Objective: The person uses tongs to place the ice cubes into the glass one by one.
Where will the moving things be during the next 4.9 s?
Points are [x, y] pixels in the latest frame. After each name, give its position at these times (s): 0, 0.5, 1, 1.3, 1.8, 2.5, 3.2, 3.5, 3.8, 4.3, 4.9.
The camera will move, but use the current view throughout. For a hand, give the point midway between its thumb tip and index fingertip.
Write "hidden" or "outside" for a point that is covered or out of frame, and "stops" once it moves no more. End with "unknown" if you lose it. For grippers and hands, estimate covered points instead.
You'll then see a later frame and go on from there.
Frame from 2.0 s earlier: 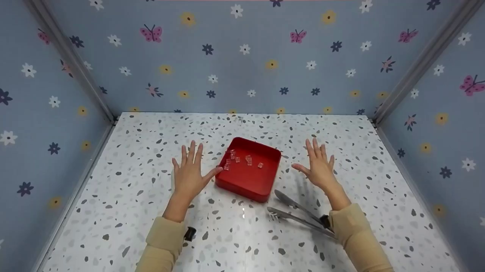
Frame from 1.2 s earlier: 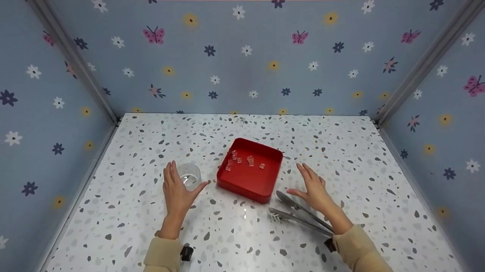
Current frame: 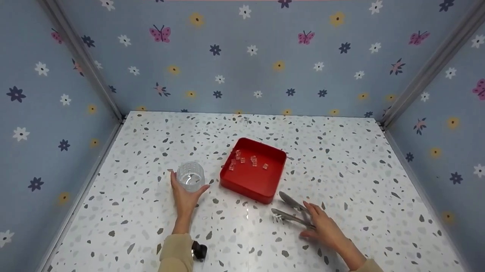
clear drinking glass: [191, 176] [190, 176] [191, 175] [191, 176] [193, 181] [197, 187] [205, 192] [210, 194] [216, 197] [225, 200] [233, 202]
metal tongs: [306, 217] [307, 217] [307, 217] [307, 217] [311, 215] [312, 208] [304, 189] [301, 182] [298, 176] [294, 169] [290, 167]
left hand: [185, 175] [186, 173] [187, 172] [187, 173] [189, 178] [194, 184] [201, 189] [206, 192] [213, 194] [222, 197] [230, 200]
right hand: [296, 214] [298, 216] [298, 215] [298, 213] [301, 210] [302, 203] [294, 184] [290, 177] [287, 171] [283, 166] [280, 164]

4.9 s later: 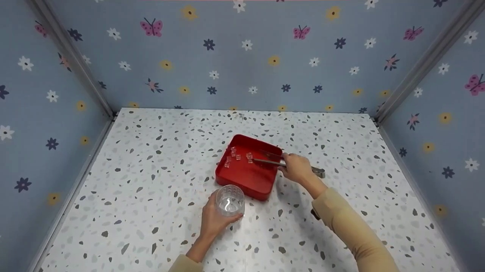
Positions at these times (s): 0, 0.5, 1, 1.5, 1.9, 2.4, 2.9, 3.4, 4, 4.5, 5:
metal tongs: [286, 164] [286, 164] [286, 164] [286, 165] [285, 165] [288, 167] [291, 169] [288, 173] [283, 189] [276, 197] [273, 199]
clear ice cube: hidden hidden hidden hidden hidden hidden hidden hidden [242, 172] [232, 184] [229, 186]
right hand: [276, 161] [275, 160] [275, 162] [274, 163] [274, 163] [275, 164] [276, 165] [273, 169] [268, 182] [260, 192] [256, 194]

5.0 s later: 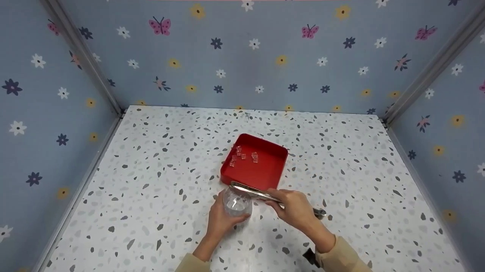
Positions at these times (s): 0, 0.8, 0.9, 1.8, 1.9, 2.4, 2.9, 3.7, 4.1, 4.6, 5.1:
metal tongs: [277, 199] [278, 197] [279, 196] [286, 184] [286, 183] [287, 177] [285, 172] [282, 169] stops
right hand: [260, 194] [263, 191] [263, 189] [270, 180] [270, 178] [273, 171] [274, 168] [272, 167] stops

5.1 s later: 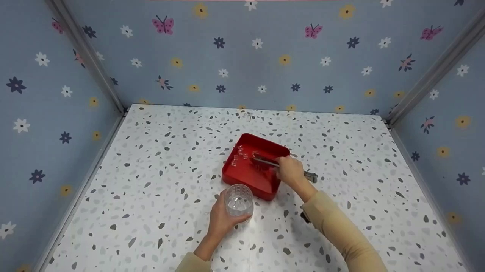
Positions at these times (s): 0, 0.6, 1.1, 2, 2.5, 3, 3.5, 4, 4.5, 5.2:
metal tongs: [283, 167] [282, 167] [282, 167] [289, 168] [292, 174] [290, 184] [285, 192] [283, 198] [283, 197] [286, 189]
clear ice cube: hidden hidden hidden hidden hidden [248, 165] [241, 175] [238, 182] hidden hidden
right hand: [272, 164] [272, 163] [272, 164] [276, 164] [276, 168] [273, 176] [268, 187] [267, 191] [266, 192] [269, 183]

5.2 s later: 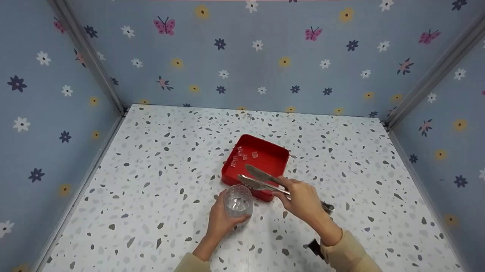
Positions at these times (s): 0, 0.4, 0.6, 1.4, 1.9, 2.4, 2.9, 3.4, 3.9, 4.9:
metal tongs: [286, 190] [287, 181] [287, 177] [286, 166] [284, 161] [281, 159] stops
right hand: [268, 184] [271, 177] [273, 172] [274, 162] [272, 158] [270, 155] stops

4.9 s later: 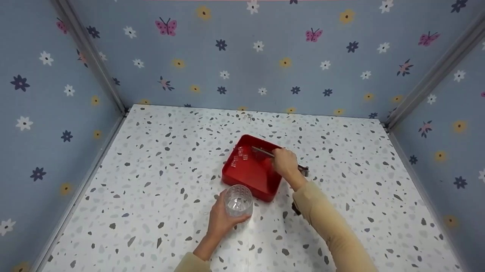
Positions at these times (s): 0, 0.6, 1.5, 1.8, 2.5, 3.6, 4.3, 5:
metal tongs: [278, 158] [281, 157] [282, 162] [284, 166] [282, 183] [277, 194] [282, 187] [287, 174]
clear ice cube: hidden hidden hidden [247, 147] [240, 164] hidden hidden hidden
right hand: [268, 155] [269, 153] [270, 156] [271, 160] [267, 177] [262, 189] [266, 181] [272, 169]

